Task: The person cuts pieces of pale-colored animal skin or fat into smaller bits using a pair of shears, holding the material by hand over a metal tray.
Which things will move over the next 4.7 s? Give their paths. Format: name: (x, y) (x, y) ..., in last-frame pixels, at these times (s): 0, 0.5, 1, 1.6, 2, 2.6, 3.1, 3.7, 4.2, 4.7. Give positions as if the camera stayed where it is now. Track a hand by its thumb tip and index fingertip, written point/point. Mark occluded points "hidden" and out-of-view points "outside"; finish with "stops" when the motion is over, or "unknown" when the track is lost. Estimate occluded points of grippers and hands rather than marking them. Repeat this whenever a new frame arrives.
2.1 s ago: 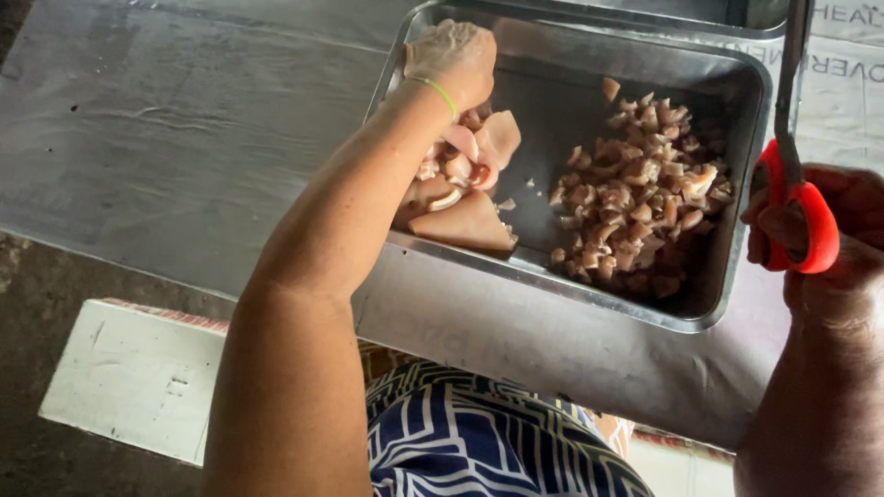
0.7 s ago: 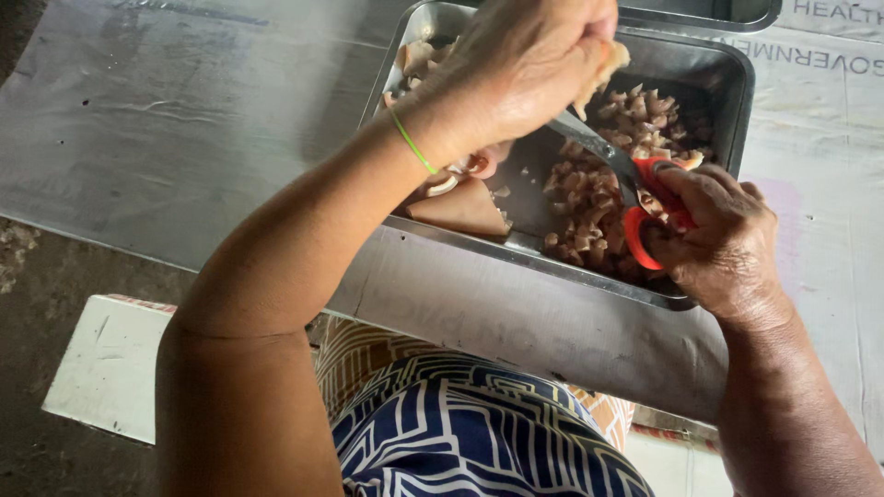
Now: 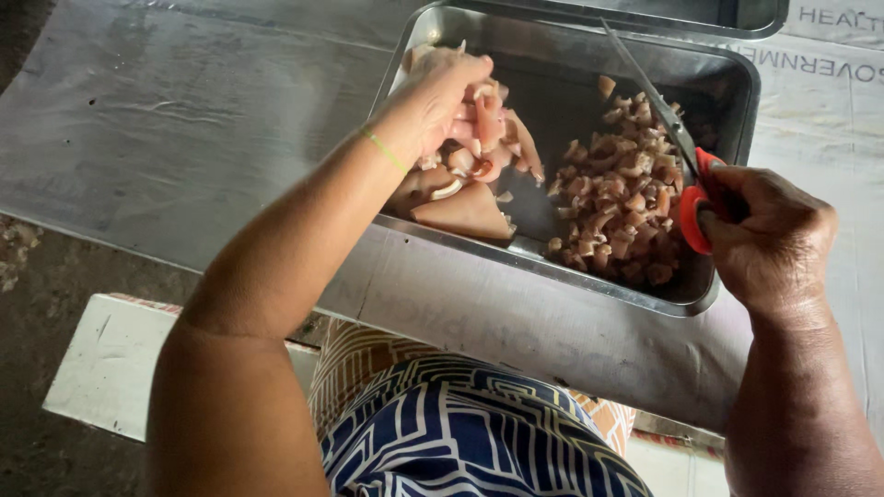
red-handled scissors: (684, 142) (675, 157) (639, 154) (634, 149) (636, 147) (635, 160) (637, 159) (643, 163) (639, 166) (650, 167)
broad piece of pale skin: (485, 113) (500, 68) (509, 68) (527, 72) (555, 86) (557, 79) (551, 119) (544, 81) (552, 96) (576, 75)
left hand: (495, 57)/(488, 78) (503, 19)/(502, 19) (484, 26)/(497, 28) (496, 44)/(523, 40) (509, 57)/(536, 57) (521, 72)/(534, 55) (547, 74)/(555, 90) (548, 77)/(522, 23) (546, 86)/(527, 30) (578, 105)/(573, 98)
right hand: (706, 204)/(711, 176) (693, 234)/(708, 183) (669, 239)/(688, 182) (659, 230)/(689, 182) (665, 229)/(690, 185) (661, 232)/(678, 185) (662, 220)/(669, 189) (671, 240)/(683, 190) (660, 239)/(674, 188) (658, 237)/(674, 197)

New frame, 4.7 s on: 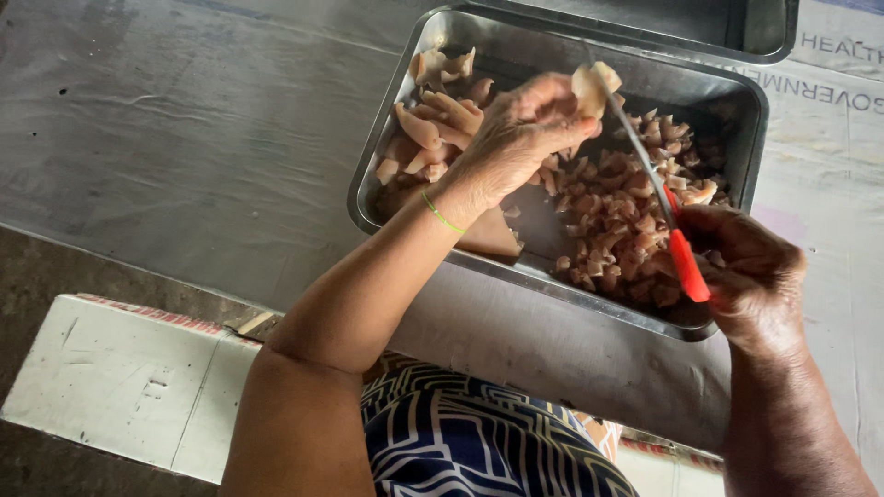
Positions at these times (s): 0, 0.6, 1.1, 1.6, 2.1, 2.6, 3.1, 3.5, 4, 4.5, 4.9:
red-handled scissors: (658, 188) (660, 185) (653, 188) (644, 196) (649, 192) (649, 199) (657, 184) (643, 193) (645, 185) stops
broad piece of pale skin: (590, 92) (572, 79) (567, 119) (567, 105) (563, 116) (566, 110) (562, 107) (557, 95) (558, 120) (566, 88) (585, 109)
left hand: (591, 123)/(585, 115) (544, 93)/(566, 91) (562, 117)/(567, 121) (564, 91)/(569, 98) (565, 103)/(571, 112) (564, 99)/(567, 100) (554, 106)/(558, 91) (551, 90)/(547, 55) (554, 115)/(551, 69) (551, 89)/(542, 51) (571, 109)/(568, 81)
right hand: (663, 257)/(680, 218) (688, 256)/(683, 224) (680, 265)/(684, 223) (662, 278)/(665, 232) (663, 265)/(674, 228) (654, 274)/(671, 225) (670, 252)/(684, 225) (657, 268)/(676, 221) (679, 250)/(681, 219) (647, 267)/(677, 215) (668, 261)/(675, 219)

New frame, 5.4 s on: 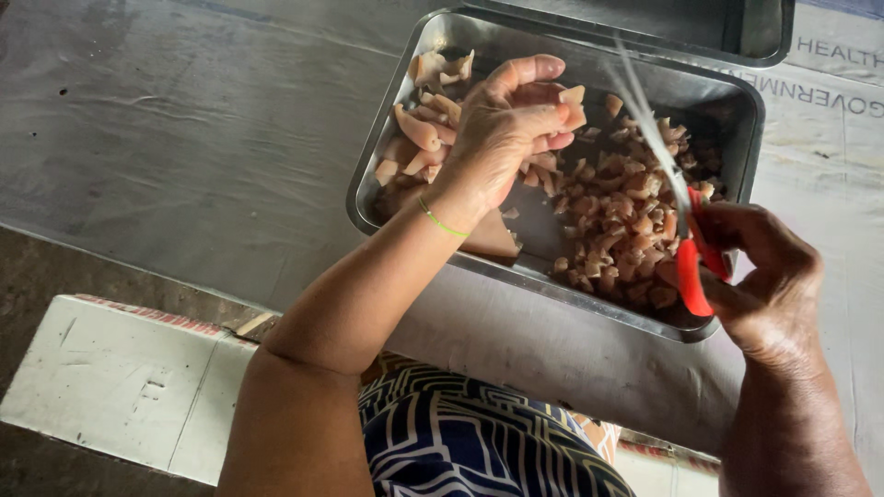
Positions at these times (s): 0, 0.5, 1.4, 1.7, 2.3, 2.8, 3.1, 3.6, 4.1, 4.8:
red-handled scissors: (677, 182) (669, 209) (641, 205) (641, 206) (640, 206) (638, 204) (698, 174) (760, 169) (728, 186) (648, 177)
broad piece of pale skin: (570, 109) (549, 95) (554, 112) (556, 111) (552, 116) (544, 107) hidden hidden hidden hidden
short strip of pale skin: hidden hidden hidden hidden hidden hidden hidden hidden (559, 103) (551, 75)
left hand: (564, 106)/(562, 69) (540, 90)/(552, 67) (544, 119)/(562, 67) (543, 115)/(558, 56) (543, 122)/(558, 44) (545, 126)/(549, 14) (548, 119)/(552, 11) (540, 139)/(560, 130) (557, 95)/(563, 100) (518, 64)/(560, 70)
right hand: (679, 262)/(703, 214) (689, 279)/(698, 230) (670, 261)/(677, 229) (667, 264)/(676, 229) (665, 268)/(676, 224) (667, 260)/(672, 234) (698, 237)/(719, 218) (739, 218)/(760, 199) (706, 241)/(738, 208) (663, 257)/(692, 207)

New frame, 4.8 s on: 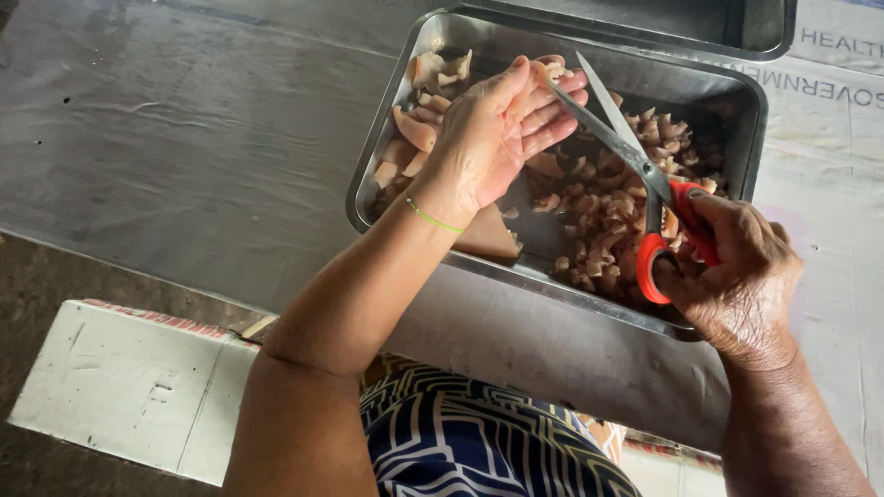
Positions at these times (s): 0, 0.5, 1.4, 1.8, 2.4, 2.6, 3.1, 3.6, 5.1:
red-handled scissors: (649, 173) (606, 212) (626, 195) (663, 187) (690, 181) (688, 180) (680, 184) (635, 190) (630, 201)
short strip of pale skin: (550, 72) (524, 64) (572, 89) (549, 83) hidden hidden hidden hidden hidden
ragged scrap of pale skin: hidden hidden hidden hidden hidden hidden (492, 65) (554, 80) (568, 95)
left hand: (516, 62)/(559, 67) (495, 55)/(528, 47) (563, 83)/(568, 91) (544, 88)/(556, 57) (439, 90)/(434, 83) (446, 98)/(439, 101) (490, 85)/(491, 70) (567, 105)/(563, 90) (556, 96)/(550, 41)
right hand: (665, 254)/(694, 202) (628, 286)/(633, 240) (651, 263)/(647, 239) (682, 250)/(682, 225) (695, 241)/(706, 217) (692, 239)/(703, 214) (671, 250)/(695, 215) (636, 270)/(666, 216) (642, 272)/(655, 227)

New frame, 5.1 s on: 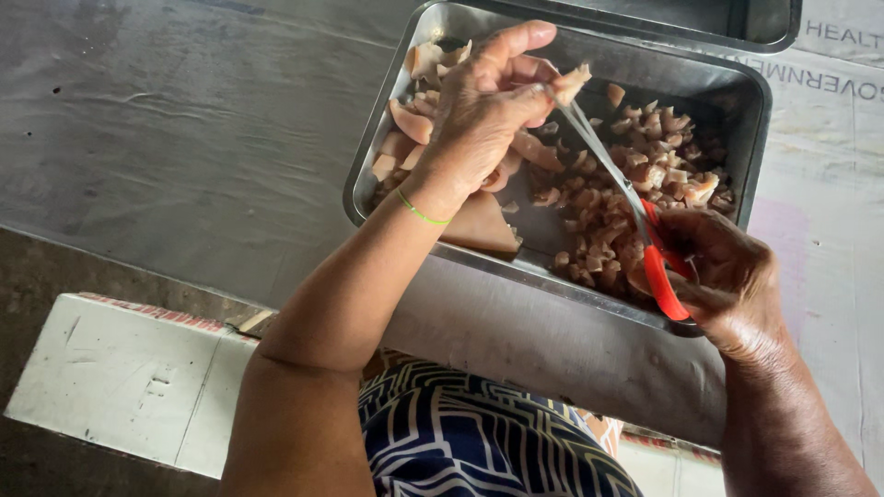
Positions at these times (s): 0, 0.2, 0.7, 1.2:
red-handled scissors: (630, 193) (629, 189) (647, 187) (633, 188)
left hand: (555, 87)/(550, 31) (550, 88)/(541, 32) (553, 84)/(557, 90) (557, 87)/(564, 92)
right hand: (642, 266)/(656, 220) (646, 262)/(655, 220) (660, 256)/(676, 219) (652, 263)/(665, 220)

